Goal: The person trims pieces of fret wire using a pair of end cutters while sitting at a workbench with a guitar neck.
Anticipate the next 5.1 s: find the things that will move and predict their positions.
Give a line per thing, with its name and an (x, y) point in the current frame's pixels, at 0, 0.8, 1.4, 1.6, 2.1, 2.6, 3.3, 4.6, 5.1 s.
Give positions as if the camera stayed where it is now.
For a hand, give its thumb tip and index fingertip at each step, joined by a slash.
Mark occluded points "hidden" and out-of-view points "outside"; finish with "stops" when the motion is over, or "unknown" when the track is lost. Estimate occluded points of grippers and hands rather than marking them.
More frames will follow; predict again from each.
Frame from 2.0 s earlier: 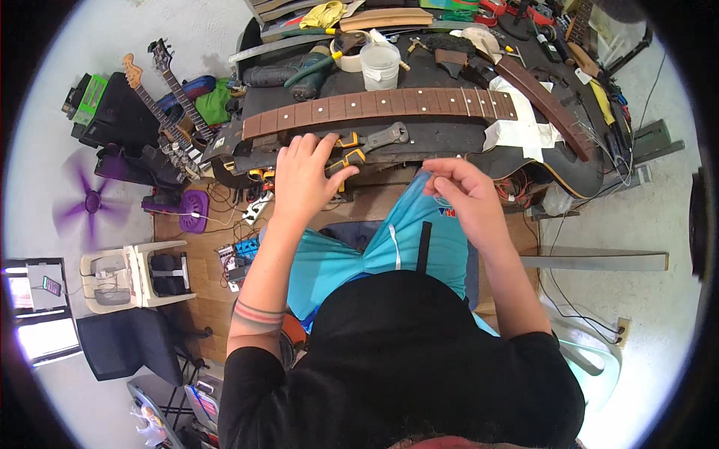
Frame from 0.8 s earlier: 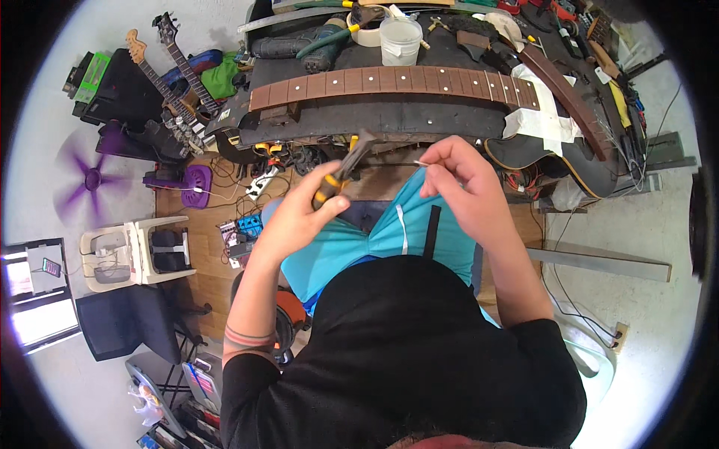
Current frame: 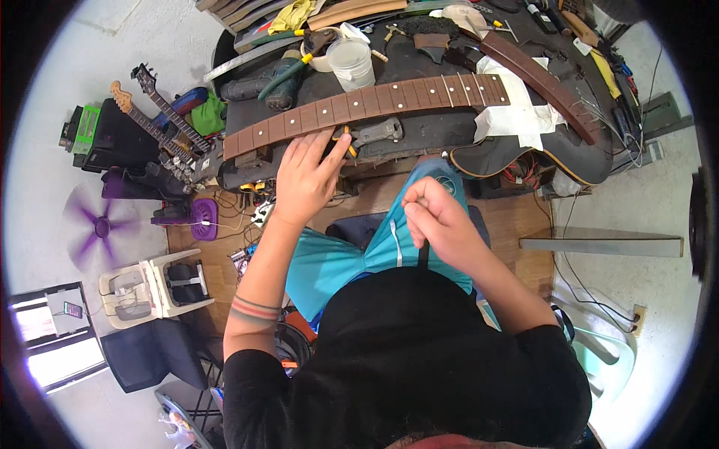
green-and-yellow handled wire cutters: (300, 61) (295, 51) (216, 192) (292, 250) (291, 238) (301, 240) (285, 226) (325, 225) (324, 228)
short silver piece of fret wire: (408, 202) (424, 206) (398, 121) (334, 142) (326, 150) (349, 130) (314, 169) (324, 189) (326, 191)
left hand: (338, 163)/(348, 136) (287, 73)/(281, 63) (198, 250)/(210, 231) (260, 294)/(277, 270) (341, 291)/(326, 201) (327, 286)/(339, 222) (324, 272)/(311, 194) (316, 260)/(306, 213) (330, 256)/(318, 220)
right hand: (407, 206)/(406, 206) (422, 216)/(423, 210) (398, 127)/(399, 122) (350, 140)/(342, 142) (334, 153)/(332, 152) (349, 138)/(348, 131) (323, 177)/(322, 173) (330, 198)/(328, 193) (335, 196)/(336, 195)

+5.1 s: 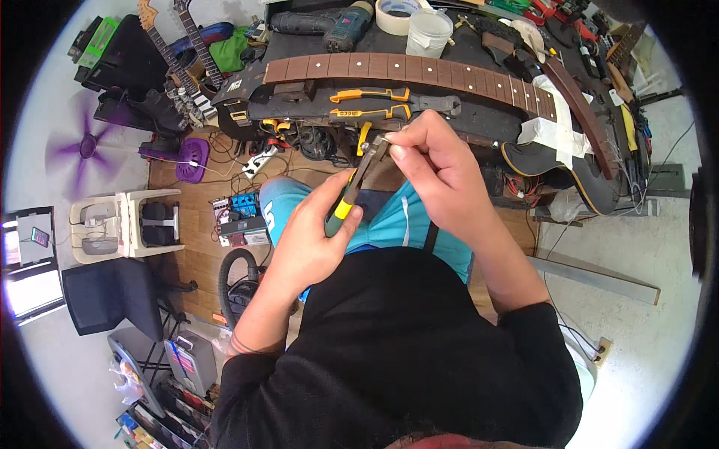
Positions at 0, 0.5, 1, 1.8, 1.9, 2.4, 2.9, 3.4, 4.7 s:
short silver piece of fret wire: (388, 140) (391, 140) (402, 135) stops
left hand: (358, 213)/(351, 173) (359, 208)/(347, 175) (348, 207)/(347, 154) (358, 210)/(349, 162) (365, 206)/(357, 171) (357, 204)/(346, 157) (356, 213)/(351, 154) (364, 205)/(355, 176) (347, 215)/(352, 146)

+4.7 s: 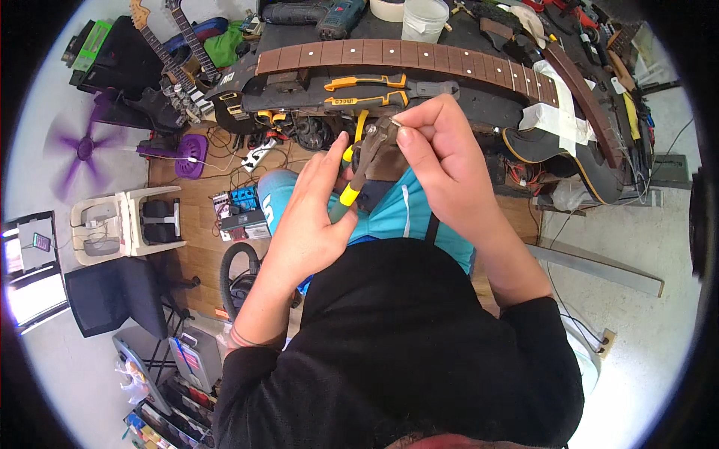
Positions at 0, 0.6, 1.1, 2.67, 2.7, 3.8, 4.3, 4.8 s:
green-and-yellow handled wire cutters: (359, 171) (358, 171) (327, 154) (299, 149) (298, 150) (391, 157) (385, 163) (379, 166)
short silver piece of fret wire: (395, 122) (392, 123) (392, 123) (377, 203) (376, 203) (545, 99) stops
left hand: (345, 206)/(347, 134) (341, 202)/(346, 143) (342, 172)/(341, 158) (380, 207)/(355, 157) (379, 209)/(354, 159) (356, 153)/(388, 123) (357, 161)/(380, 130) (353, 164)/(374, 134)
right hand: (400, 133)/(399, 123) (399, 134)/(400, 126) (399, 133)/(399, 127) (385, 238)/(379, 168) (383, 240)/(376, 170) (547, 124)/(544, 81) stops

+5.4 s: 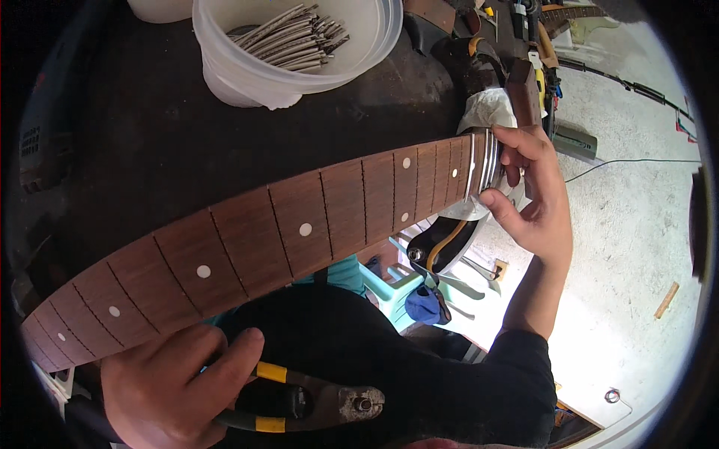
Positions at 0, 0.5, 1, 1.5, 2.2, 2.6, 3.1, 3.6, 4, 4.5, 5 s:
green-and-yellow handled wire cutters: (288, 400) (280, 368) (249, 388) outside outside outside outside (249, 401) (259, 379) (263, 394) (254, 380)
short silver piece of fret wire: (493, 159) (580, 227) (412, 345) (356, 433) (357, 430) (350, 428) (346, 427) (382, 418) (366, 429) (351, 430) (355, 437)
left hand: (238, 386)/(246, 346) (245, 361)/(247, 330) (290, 379)/(272, 371) (321, 438)/(278, 439) (323, 437)/(281, 439) (322, 437)/(278, 437) (322, 433)/(272, 432) (290, 409)/(252, 371) (259, 396)/(238, 379) (266, 407)/(243, 391) (256, 398)/(232, 377)
right hand: (479, 194)/(495, 133) (572, 270)/(594, 168) (437, 348)/(444, 306) (382, 442)/(394, 427) (382, 439)/(391, 425) (373, 439)/(359, 428) (369, 442)/(353, 428) (380, 425)/(371, 412) (368, 428)/(374, 420) (358, 427)/(365, 418) (363, 431)/(367, 429)

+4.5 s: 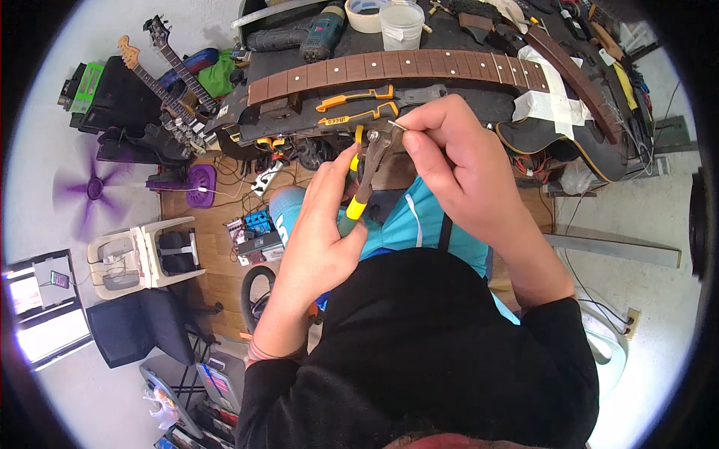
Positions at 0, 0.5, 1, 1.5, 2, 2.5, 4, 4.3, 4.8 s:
green-and-yellow handled wire cutters: (363, 180) (363, 183) (304, 171) (314, 180) (323, 182) (358, 185) (330, 185) (286, 180) (289, 179)
left hand: (354, 224)/(356, 148) (352, 219)/(353, 160) (333, 184)/(331, 158) (347, 197)/(330, 148) (347, 206)/(332, 151) (350, 221)/(349, 151) (349, 196)/(347, 179) (314, 183)/(328, 169) (317, 185)/(327, 169)
right hand: (406, 142)/(411, 127) (407, 141)/(408, 128) (408, 142)/(411, 132) (409, 138)/(409, 131) (406, 138)/(400, 138) (401, 141)/(405, 129) (399, 140)/(404, 132) (397, 145)/(403, 141) (403, 141)/(392, 149)

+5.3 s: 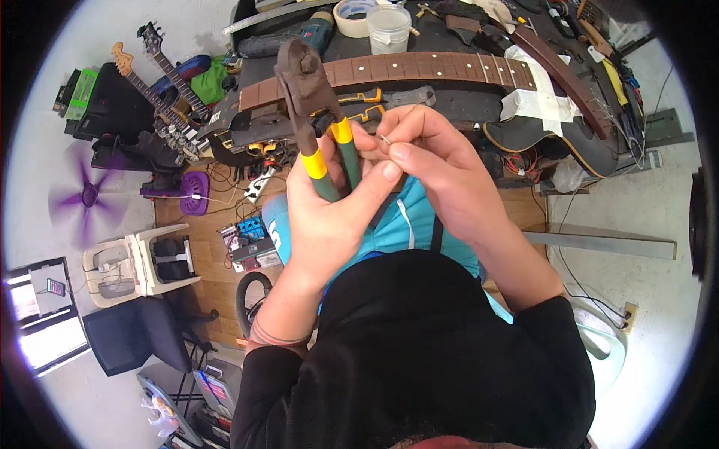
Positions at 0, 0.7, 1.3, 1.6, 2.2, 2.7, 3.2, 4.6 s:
green-and-yellow handled wire cutters: (324, 135) (403, 92) (399, 110) (406, 173) (408, 178) (406, 182) stops
short silver piece of fret wire: (386, 143) (461, 151) (492, 105) (517, 82) (525, 84) stops
left hand: (395, 164)/(369, 134) (463, 154)/(439, 116) (438, 143)/(430, 115) (377, 174)/(405, 145) (375, 190)/(408, 156) (374, 192)/(404, 161) stops
right hand: (396, 149)/(395, 148) (462, 194)/(464, 115) (496, 137)/(488, 76) (527, 108)/(513, 64) (531, 110)/(518, 67) stops

